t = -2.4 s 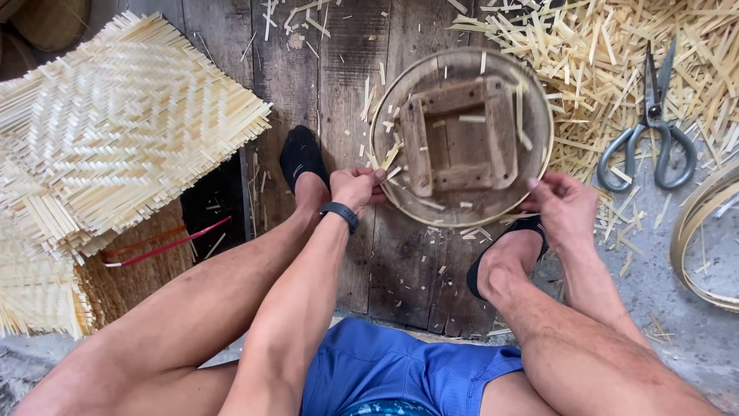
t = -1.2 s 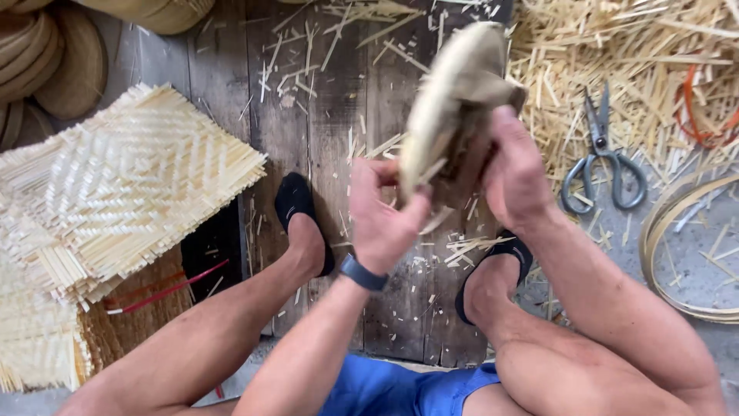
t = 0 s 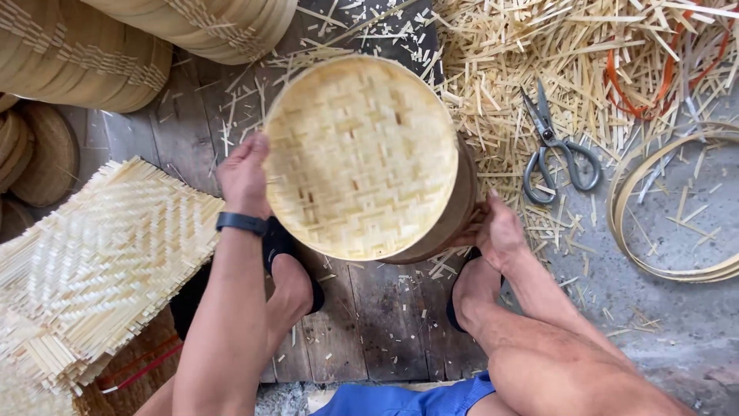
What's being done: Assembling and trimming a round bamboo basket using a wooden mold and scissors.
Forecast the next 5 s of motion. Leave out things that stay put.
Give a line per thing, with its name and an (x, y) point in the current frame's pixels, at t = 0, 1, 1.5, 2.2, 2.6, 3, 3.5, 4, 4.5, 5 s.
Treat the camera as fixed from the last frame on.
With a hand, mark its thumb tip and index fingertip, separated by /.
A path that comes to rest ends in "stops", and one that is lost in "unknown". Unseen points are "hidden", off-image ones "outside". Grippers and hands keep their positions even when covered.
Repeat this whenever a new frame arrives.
round wooden mold: (445, 214) (418, 216) (411, 196) (411, 196) (398, 198) (401, 186) (391, 189) stops
round woven bamboo basket: (360, 157) (461, 96) hidden hidden hidden hidden hidden hidden hidden hidden
woven bamboo mat: (106, 254) (106, 254) (106, 254) (106, 254) (81, 297) (70, 304) (151, 252) (404, 197) (393, 194) (414, 185)
left hand: (264, 135)/(263, 129) (379, 190)/(400, 173) outside unknown
right hand: (487, 192)/(463, 192) (484, 230)/(489, 219) (487, 233)/(492, 225) (492, 224)/(497, 216) (461, 218)/(457, 229) (471, 217)/(465, 234) (504, 201)/(486, 195) (463, 205)/(477, 191) (399, 240)/(404, 197) (412, 239)/(409, 204)

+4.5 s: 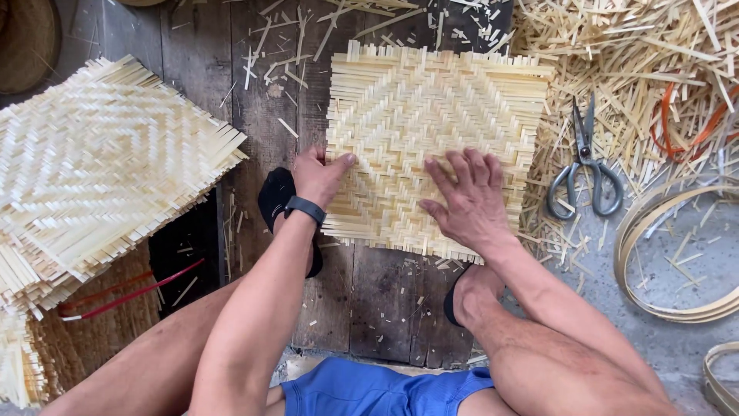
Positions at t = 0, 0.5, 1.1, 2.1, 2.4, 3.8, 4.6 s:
woven bamboo mat: (430, 150) (458, 144) (415, 151) (430, 149) stops
bamboo hoop: hidden hidden (717, 265) (653, 84) (569, 111) (467, 320) (454, 172)
left hand: (351, 156)/(333, 159) (387, 182)/(378, 181) (350, 162)/(336, 153) (450, 94)/(475, 80) (343, 104)/(419, 109) (338, 230)/(364, 285) (297, 161)/(302, 202)
right hand: (421, 202)/(440, 157) (431, 205)/(437, 167) (605, 235)/(645, 233) outside outside (359, 283)/(399, 268) (622, 128)/(618, 187)

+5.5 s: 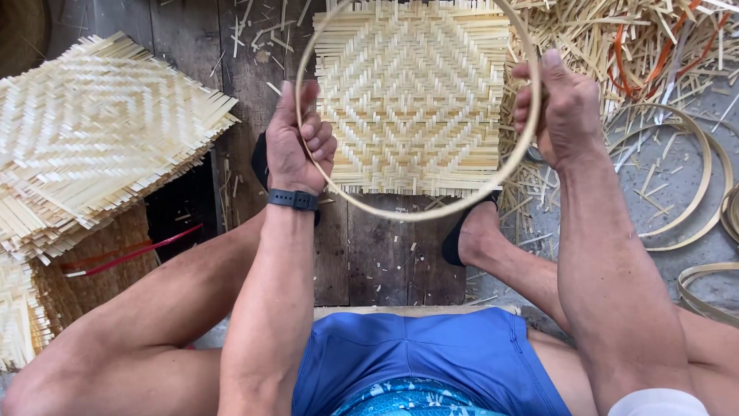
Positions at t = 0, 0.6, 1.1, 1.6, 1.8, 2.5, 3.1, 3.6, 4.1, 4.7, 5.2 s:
woven bamboo mat: (410, 98) (410, 98) (410, 98) (410, 98) (410, 98) (426, 71) (420, 92) (412, 110) (416, 98) (410, 124) (467, 75)
bamboo hoop: (418, 98) (412, 97) (415, 100) (417, 104) (414, 104) (426, 75) (420, 96) (411, 112) (415, 100) (410, 124) (467, 75)
left hand: (288, 87)/(316, 103) (331, 102)/(325, 89) (337, 107)/(333, 100) (340, 115)/(334, 107) (336, 110)/(332, 107) (418, 0)/(404, 13) (418, 4)/(408, 31) (356, 45)/(350, 74) (291, 66)/(301, 87) (318, 106)/(329, 113) (337, 55)/(375, 77)
right hand: (549, 52)/(530, 81) (490, 100)/(496, 88) (492, 100)/(500, 89) (492, 105)/(500, 96) (492, 108)/(501, 100) (377, 170)/(379, 121) (438, 2)/(439, 20) (486, 53)/(482, 83) (647, 15)/(642, 34) (495, 108)/(469, 122) (552, 82)/(513, 85)

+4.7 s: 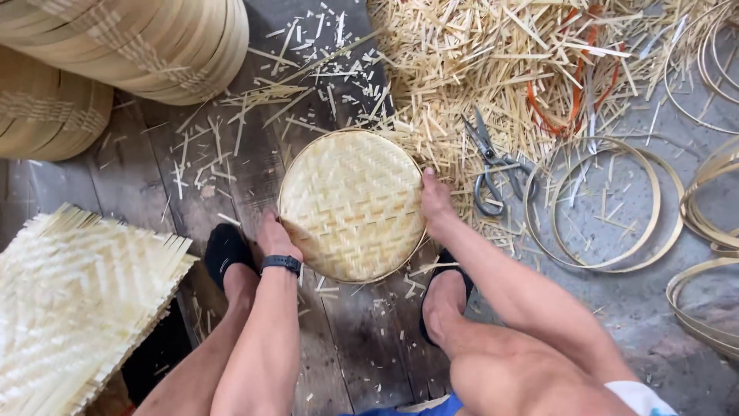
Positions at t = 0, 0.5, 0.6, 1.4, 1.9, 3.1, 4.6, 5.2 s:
round wooden mold: hidden (378, 168) (365, 177) (365, 177) (365, 177) (362, 180) (367, 180) (369, 179)
woven bamboo mat: (352, 206) (377, 169) (365, 177) (365, 177) (365, 177) (362, 180) (367, 180) (369, 179)
bamboo hoop: (352, 206) (377, 169) (365, 177) (365, 177) (365, 177) (362, 180) (367, 180) (369, 179)
gray metal scissors: (491, 162) (491, 162) (491, 162) (495, 193) (506, 106) (429, 154) (439, 160) (441, 155)
pile of bamboo scraps: (491, 64) (491, 64) (491, 64) (491, 64) (478, 53) (504, 47) stops
left hand: (268, 208)/(281, 209) (265, 170)/(308, 174) (285, 172)/(296, 176) (406, 200)/(374, 158) (404, 209)/(372, 163) (401, 221)/(387, 168) (401, 218)/(368, 174) (389, 240)/(378, 183)
right hand: (426, 167)/(409, 182) (463, 140)/(433, 146) (463, 159)/(461, 154) (483, 214)/(503, 212) (493, 125)/(514, 127) (440, 168)/(464, 156) (452, 170)/(469, 162) (456, 170)/(471, 162)

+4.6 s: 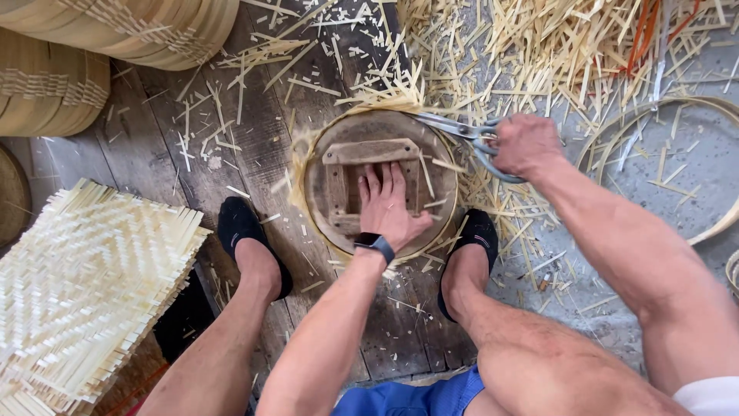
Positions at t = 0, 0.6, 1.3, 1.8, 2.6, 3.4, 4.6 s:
gray metal scissors: (473, 135) (475, 130) (455, 123) (457, 131) (473, 132) (456, 132) (478, 140)
left hand: (426, 209)/(388, 160) (411, 233)/(400, 170) (391, 240)/(407, 183) (437, 189)/(373, 153) (421, 214)/(387, 148) (406, 234)/(414, 171) (432, 207)/(393, 162)
right hand: (489, 147)/(510, 136) (493, 147)/(512, 136) (462, 143)/(495, 119) (467, 150)/(504, 127) (487, 150)/(511, 140) (472, 146)/(491, 125) (487, 154)/(517, 145)

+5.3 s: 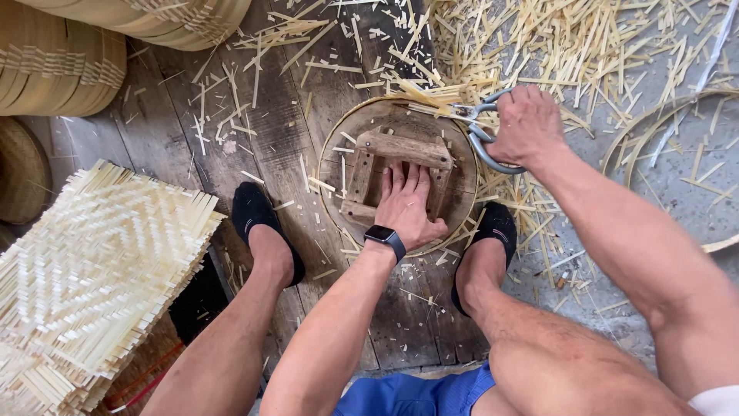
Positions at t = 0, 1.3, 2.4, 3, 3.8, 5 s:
round wooden mold: (397, 177) (384, 185) (402, 193) (402, 193) (388, 182) (388, 167)
woven bamboo mat: (397, 177) (384, 185) (402, 193) (402, 193) (388, 182) (388, 167)
bamboo hoop: (397, 177) (384, 185) (402, 193) (402, 193) (388, 182) (388, 167)
gray metal scissors: (473, 116) (503, 113) (535, 121) stops
left hand: (436, 221)/(418, 161) (369, 244)/(410, 208) (430, 119)/(419, 115) (373, 104)/(362, 102) (322, 215)/(314, 214) (321, 209)/(324, 208)
right hand: (488, 137)/(517, 113) (509, 136)/(534, 131) (467, 173)/(474, 169) (465, 187)/(474, 187) (459, 201)/(468, 194) (404, 190)/(408, 160)

